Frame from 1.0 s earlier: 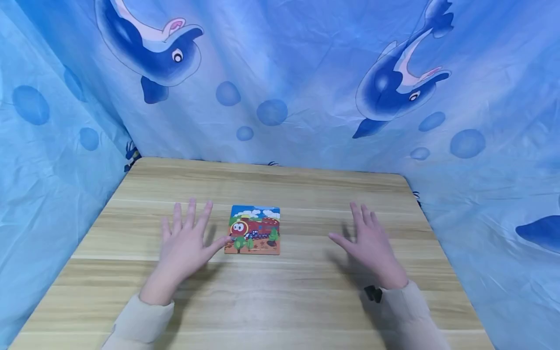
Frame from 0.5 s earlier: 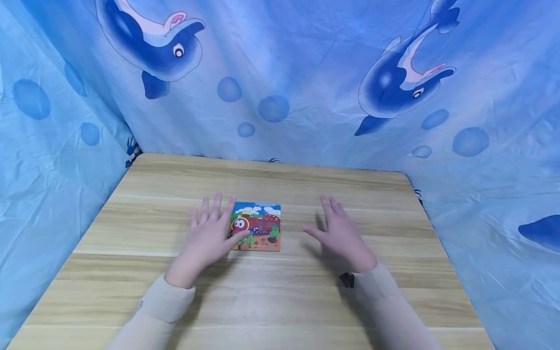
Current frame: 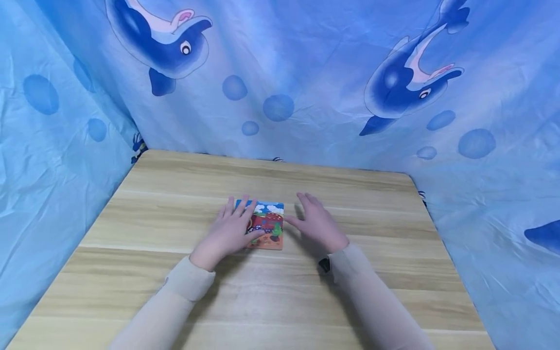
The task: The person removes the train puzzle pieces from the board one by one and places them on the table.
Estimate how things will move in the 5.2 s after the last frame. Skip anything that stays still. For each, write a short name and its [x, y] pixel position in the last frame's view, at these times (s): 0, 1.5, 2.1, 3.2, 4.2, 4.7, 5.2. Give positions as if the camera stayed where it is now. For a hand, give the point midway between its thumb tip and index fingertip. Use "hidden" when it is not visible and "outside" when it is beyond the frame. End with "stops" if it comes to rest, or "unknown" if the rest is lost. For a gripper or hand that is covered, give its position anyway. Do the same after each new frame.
puzzle corner piece with white cloud and red carriage: [276, 211] [274, 210] [274, 209] [296, 207] [345, 213] stops
right hand: [287, 206] [273, 210] [271, 207] [293, 203] [344, 210] stops

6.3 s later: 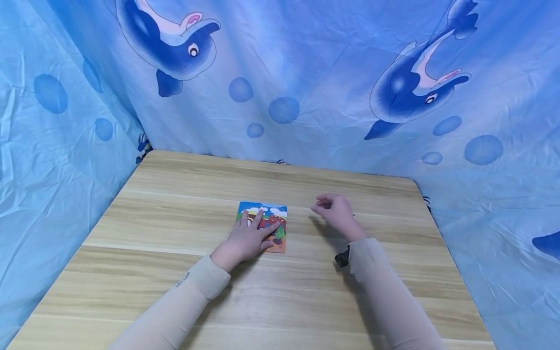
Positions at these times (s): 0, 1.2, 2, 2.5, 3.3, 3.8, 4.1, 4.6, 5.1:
puzzle edge piece with clouds and blue sky: [263, 211] [263, 211] [263, 211] [263, 211] [264, 210] [266, 206] [281, 207] [311, 207] [327, 214]
left hand: [272, 235] [251, 219] unknown
right hand: [310, 203] [272, 214] [261, 221] [260, 220] [260, 218] [267, 209] [283, 206] [312, 206] [329, 212]

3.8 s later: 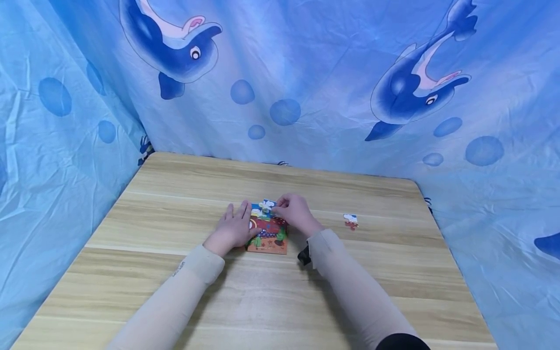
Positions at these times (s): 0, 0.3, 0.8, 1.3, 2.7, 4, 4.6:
puzzle edge piece with clouds and blue sky: [268, 207] [283, 208] [312, 208] [328, 215] stops
right hand: [269, 210] [284, 207] [314, 207] [330, 214] [326, 210] [284, 209] [264, 214]

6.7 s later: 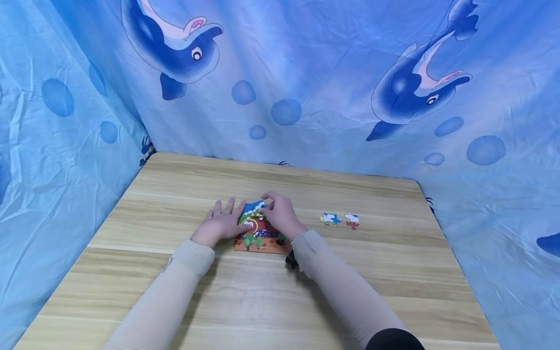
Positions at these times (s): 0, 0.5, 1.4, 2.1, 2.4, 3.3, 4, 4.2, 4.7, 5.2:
puzzle corner piece with sky and green hill: [254, 209] [279, 206] [306, 213] stops
right hand: [255, 204] [276, 201] [303, 211] [301, 215] [301, 214] [273, 231] stops

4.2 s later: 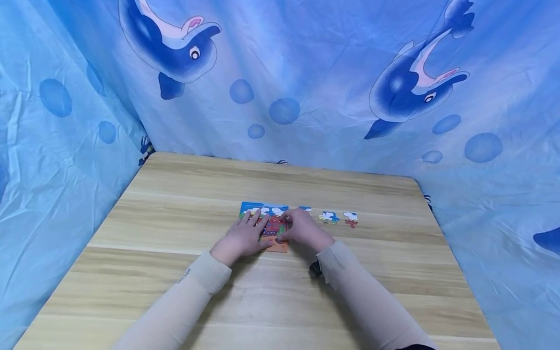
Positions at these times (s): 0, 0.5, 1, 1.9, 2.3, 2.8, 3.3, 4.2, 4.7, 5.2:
puzzle edge piece with red carriage and green tree: [279, 227] [279, 227] [279, 227] [277, 224] [295, 220] [333, 224] [353, 236] stops
right hand: [272, 231] [272, 231] [274, 232] [278, 223] [296, 218] [334, 221] [353, 233] [354, 234] [333, 222] [292, 223]

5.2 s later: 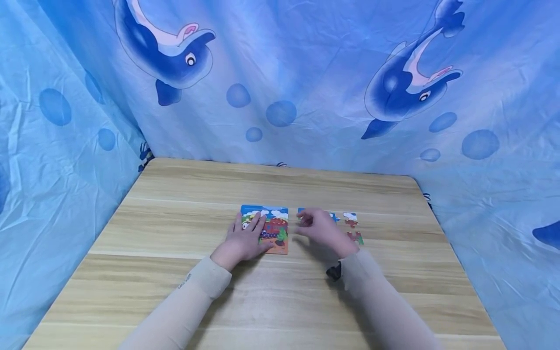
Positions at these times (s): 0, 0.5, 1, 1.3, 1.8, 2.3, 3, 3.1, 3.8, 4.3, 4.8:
puzzle piece with red train body and blue wheels: [264, 230] [264, 230] [264, 230] [264, 230] [262, 229] [262, 228] [262, 227] [263, 226] [293, 216] [320, 227] [331, 239]
right hand: [291, 225] [273, 230] [265, 233] [263, 233] [260, 232] [260, 231] [261, 224] [262, 222] [294, 214] [322, 222] [331, 234]

